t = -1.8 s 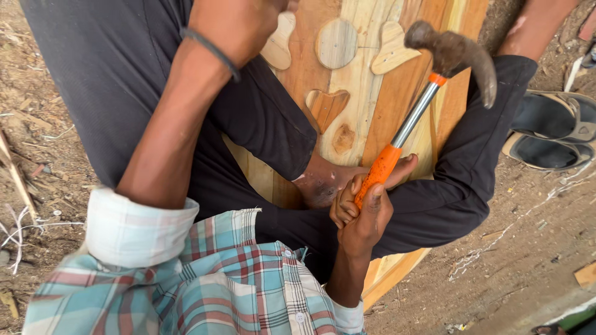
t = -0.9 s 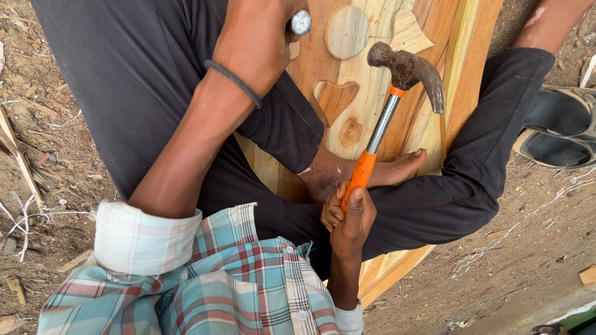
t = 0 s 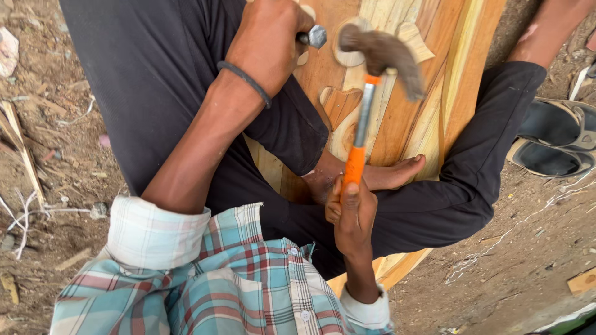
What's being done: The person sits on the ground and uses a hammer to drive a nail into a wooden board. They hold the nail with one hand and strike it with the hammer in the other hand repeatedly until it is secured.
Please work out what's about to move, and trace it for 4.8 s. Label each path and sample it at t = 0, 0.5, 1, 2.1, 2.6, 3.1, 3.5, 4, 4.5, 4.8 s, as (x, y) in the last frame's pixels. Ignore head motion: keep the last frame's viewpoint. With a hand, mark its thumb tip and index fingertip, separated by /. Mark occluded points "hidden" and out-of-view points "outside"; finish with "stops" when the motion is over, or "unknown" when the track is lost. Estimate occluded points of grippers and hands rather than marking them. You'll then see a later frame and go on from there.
claw hammer with orange handle: (364, 114) (368, 139) (359, 132) (342, 116) (367, 135) (366, 131) (429, 173) (353, 113) (371, 127) (413, 150)
right hand: (357, 181)/(336, 189) (354, 197)/(331, 205) (351, 194)/(327, 202) (354, 191)/(337, 194) (357, 192)/(334, 201) (357, 196)/(332, 204) (386, 239)/(355, 222) (352, 180)/(333, 191) (358, 189)/(335, 198) (379, 223)/(351, 214)

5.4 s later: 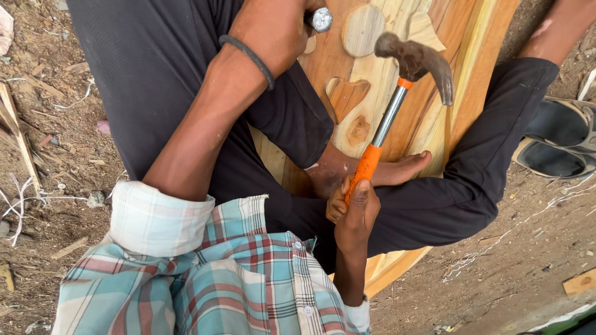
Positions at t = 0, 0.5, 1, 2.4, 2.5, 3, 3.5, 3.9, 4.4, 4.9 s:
claw hammer with orange handle: (389, 115) (388, 128) (356, 102) (392, 112) (412, 129) (404, 163) (387, 156) (393, 156) (427, 213) (398, 175)
large hex-head metal bolt: (318, 20) (317, 16) (315, 17) (319, 13) (322, 15) (357, 94) (358, 99) (358, 100) (365, 113) (365, 107)
left hand: (305, 24)/(320, 10) (312, 21)/(318, 9) (305, 21)/(317, 10) (312, 19)/(313, 11) (317, 24)/(316, 15) (342, 90)/(365, 87) (350, 102)/(367, 94) (352, 104)/(366, 94) (357, 106)/(363, 103) (353, 103)/(363, 100)
right hand: (367, 183)/(342, 191) (369, 205)/(344, 206) (346, 184)/(332, 188) (376, 190)/(345, 194) (390, 201)/(356, 202) (385, 219)/(355, 223) (373, 215)/(346, 221) (377, 214)/(349, 219) (386, 255)/(359, 240) (378, 230)/(349, 231)

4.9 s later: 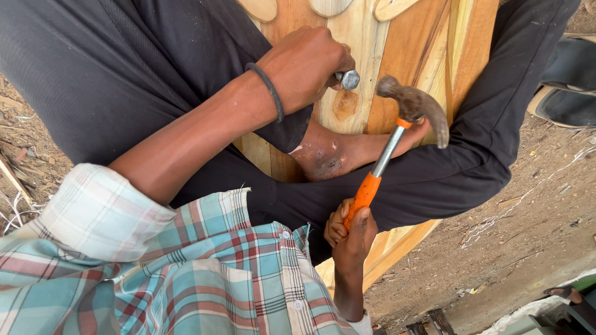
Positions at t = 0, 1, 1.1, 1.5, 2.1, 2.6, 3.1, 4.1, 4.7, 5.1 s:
claw hammer with orange handle: (389, 151) (426, 165) (468, 206) (389, 156) (400, 150) (403, 152) (465, 230) (395, 142) (511, 264) (385, 149)
left hand: (332, 77)/(343, 72) (333, 77)/(343, 71) (331, 77)/(344, 73) (332, 77)/(344, 69) (342, 80)/(350, 66) (340, 77)/(348, 73) (342, 71)/(348, 73) (342, 75)/(347, 63) (333, 72)/(351, 68) (336, 71)/(347, 67)
right hand: (372, 212)/(343, 216) (398, 239)/(364, 228) (409, 256)/(374, 235) (374, 213)/(348, 219) (385, 210)/(354, 216) (384, 214)/(353, 215) (402, 261)/(370, 237) (384, 206)/(352, 211) (421, 272)/(386, 245) (371, 214)/(346, 217)

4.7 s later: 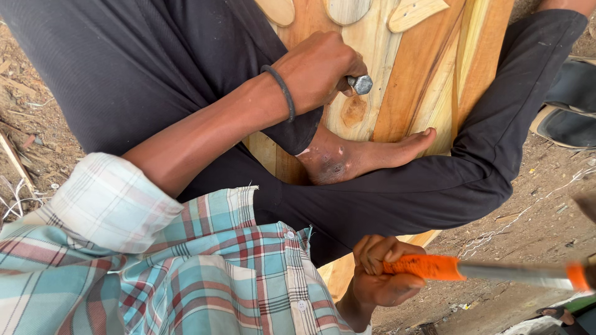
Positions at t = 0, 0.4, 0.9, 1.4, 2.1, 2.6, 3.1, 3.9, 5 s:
claw hammer with orange handle: (512, 274) (390, 156) (409, 153) (525, 313) (402, 151) (453, 174) (428, 191) (400, 145) (389, 148)
large hex-head metal bolt: (358, 84) (356, 80) (358, 76) (358, 79) (356, 71) (358, 77) (358, 79) stops
right hand: (423, 279)/(387, 250) (374, 219)/(348, 221) (390, 215)/(360, 217) (427, 289)/(393, 256) (385, 209)/(354, 214) (411, 238)/(376, 230) (398, 233)/(370, 226) (386, 205)/(358, 213) (371, 205)/(350, 213)

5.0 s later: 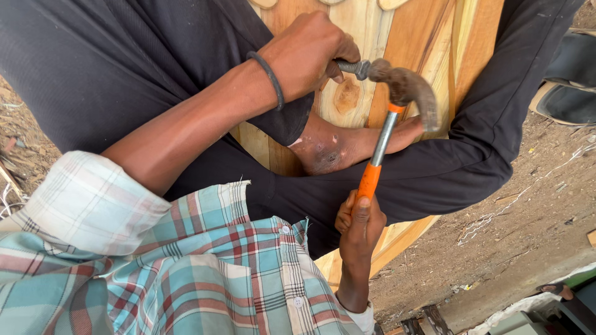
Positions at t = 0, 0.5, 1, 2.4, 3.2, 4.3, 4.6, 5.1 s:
claw hammer with orange handle: (384, 138) (394, 132) (397, 139) (391, 133) (375, 132) (405, 139) (402, 137) (416, 146)
large hex-head metal bolt: (352, 68) (351, 59) (349, 67) (346, 61) (340, 72) (401, 77) stops
left hand: (334, 64)/(354, 53) (342, 65)/(350, 54) (339, 63)/(356, 55) (337, 64)/(349, 53) (329, 68)/(344, 58) (393, 77)/(402, 73) (391, 80)/(400, 76) (388, 78)/(399, 75)
right hand: (366, 197)/(346, 206) (377, 194)/(352, 200) (376, 202)/(350, 205) (380, 198)/(352, 205) (354, 195)/(339, 207) (386, 195)/(359, 203) (385, 193)/(358, 202) (394, 206)/(364, 209)

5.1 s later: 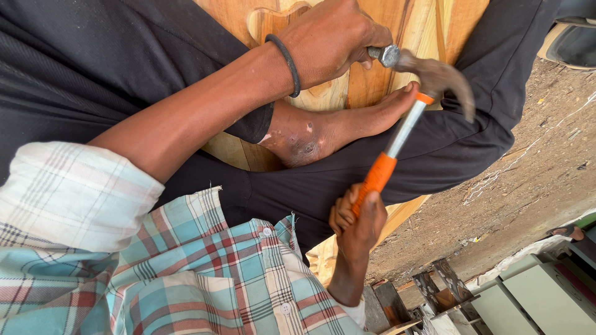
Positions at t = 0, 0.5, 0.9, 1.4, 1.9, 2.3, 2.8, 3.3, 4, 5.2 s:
claw hammer with orange handle: (406, 128) (416, 132) (409, 131) (434, 142) (550, 309) (506, 322) (502, 310) (432, 138) (475, 175) (398, 137)
left hand: (369, 52)/(382, 47) (369, 50)/(388, 41) (371, 44)/(384, 40) (365, 46)/(384, 42) (366, 53)/(381, 46) (365, 55)/(382, 47) (364, 54)/(383, 47) (368, 40)/(385, 35) (366, 45)/(386, 42) (372, 34)/(384, 30)
right hand: (383, 197)/(354, 200) (380, 198)/(356, 200) (387, 194)/(357, 199) (398, 212)/(366, 210) (469, 310)/(430, 270) outside/(452, 291) (443, 286)/(409, 251) (392, 201)/(363, 200) (411, 238)/(379, 223) (375, 202)/(343, 204)

